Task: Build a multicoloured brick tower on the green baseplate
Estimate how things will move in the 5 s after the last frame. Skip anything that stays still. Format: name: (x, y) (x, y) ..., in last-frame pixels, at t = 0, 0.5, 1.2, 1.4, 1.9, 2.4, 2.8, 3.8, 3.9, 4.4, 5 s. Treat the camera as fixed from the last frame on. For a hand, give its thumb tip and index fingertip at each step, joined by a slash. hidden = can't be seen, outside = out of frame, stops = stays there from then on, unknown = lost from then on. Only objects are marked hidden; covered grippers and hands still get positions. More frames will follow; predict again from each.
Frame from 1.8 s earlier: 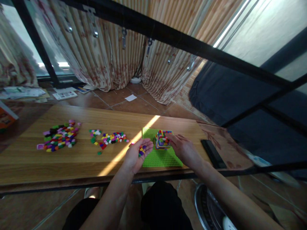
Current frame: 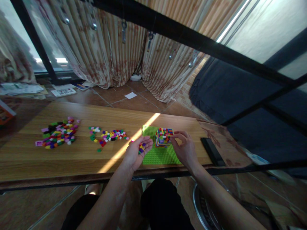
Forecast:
handful of small coloured bricks: (141, 148) (142, 148) (142, 148) (142, 149) (142, 148) (141, 149) (140, 150) (145, 150) (146, 150) (146, 152) (147, 152)
left hand: (144, 137)/(149, 138) (144, 137)/(149, 138) (144, 138)/(148, 138) (143, 137)/(148, 138) (143, 138)/(148, 138) (143, 138)/(148, 138) (143, 139)/(148, 139) (139, 133)/(153, 135) (139, 134)/(154, 136) (143, 135)/(156, 138) (143, 136)/(157, 140)
right hand: (172, 138)/(170, 139) (168, 141)/(166, 139) (168, 139)/(167, 141) (169, 139)/(168, 140) (169, 142)/(166, 139) (169, 141)/(165, 136) (170, 140)/(166, 137) (150, 146)/(146, 145) (151, 146)/(147, 145) (154, 149)/(151, 150) (154, 150)/(152, 150)

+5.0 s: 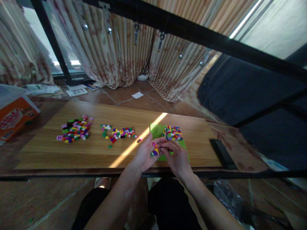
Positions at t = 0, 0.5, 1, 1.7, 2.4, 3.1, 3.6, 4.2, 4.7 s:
handful of small coloured bricks: (155, 150) (151, 148) (151, 148) (150, 150) (150, 147) stops
left hand: (151, 135)/(165, 139) (148, 131)/(162, 136) (148, 132)/(161, 136) (148, 136)/(161, 138) (145, 132)/(159, 134) (143, 130)/(160, 131) (145, 131)/(160, 133) stops
right hand: (162, 148)/(159, 148) (178, 136)/(176, 135) (176, 139)/(172, 136) (177, 142)/(172, 135) (177, 145)/(173, 140) (155, 151)/(153, 149) (175, 143)/(174, 142) (173, 137)/(170, 136) (176, 137)/(174, 135)

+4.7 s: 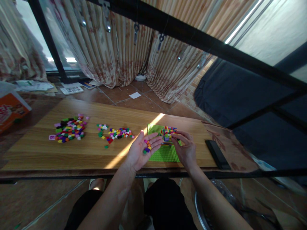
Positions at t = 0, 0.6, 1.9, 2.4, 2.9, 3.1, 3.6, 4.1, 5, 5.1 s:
left hand: (143, 131)/(157, 134) (143, 132)/(157, 133) (142, 133)/(156, 134) (147, 138)/(152, 139) stops
right hand: (173, 138)/(171, 136) (171, 133)/(173, 129) (151, 146)/(149, 146) (167, 142)/(166, 142) (174, 137)/(169, 135) (172, 136)/(168, 129) (172, 136)/(162, 126) (176, 137)/(160, 125) (169, 134)/(171, 125) (168, 134)/(171, 126)

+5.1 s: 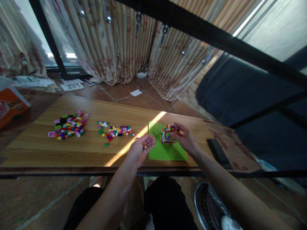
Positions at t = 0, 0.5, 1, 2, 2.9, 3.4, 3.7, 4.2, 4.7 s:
left hand: (149, 137)/(151, 137) (149, 136)/(154, 137) (143, 129)/(160, 133) (144, 130)/(158, 134) (144, 130)/(158, 134) (145, 131)/(158, 134) (144, 130)/(158, 134) (144, 130)/(159, 131) (143, 136)/(149, 136)
right hand: (170, 133)/(172, 124) (172, 131)/(176, 123) (158, 151)/(155, 146) (179, 140)/(176, 139) (177, 138)/(175, 137) (178, 141)/(173, 138) (180, 142)/(176, 137) (150, 142)/(147, 140) (178, 142)/(176, 142)

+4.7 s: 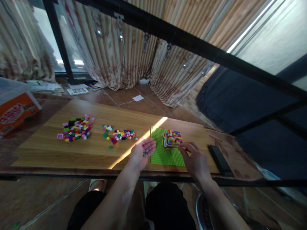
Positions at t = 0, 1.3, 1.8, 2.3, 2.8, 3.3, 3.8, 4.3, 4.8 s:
left hand: (146, 140)/(152, 140) (146, 140)/(152, 140) (147, 138)/(155, 141) (146, 135)/(160, 136) (148, 135)/(161, 139) stops
right hand: (180, 147)/(178, 147) (179, 146)/(174, 143) (178, 144)/(174, 143) (154, 146)/(151, 146) (159, 147)/(158, 147) (181, 145)/(179, 144) (175, 143)/(173, 141) stops

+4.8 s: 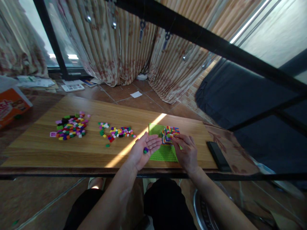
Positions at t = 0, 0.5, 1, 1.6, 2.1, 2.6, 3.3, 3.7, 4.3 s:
small purple brick: hidden hidden hidden (157, 147) (178, 142) hidden hidden hidden hidden
left hand: (147, 132)/(157, 137) (147, 133)/(157, 137) (144, 131)/(159, 134) (148, 132)/(161, 136) (150, 136)/(157, 139) (150, 137)/(158, 140) (151, 137)/(158, 139) (150, 137)/(158, 140) (145, 132)/(158, 136)
right hand: (174, 141)/(170, 139) (174, 141)/(171, 140) (159, 154)/(155, 150) (158, 150)/(156, 148) (179, 143)/(177, 141) (173, 139)/(168, 135) (173, 139)/(167, 133) (173, 142)/(168, 134) (167, 150)/(163, 145)

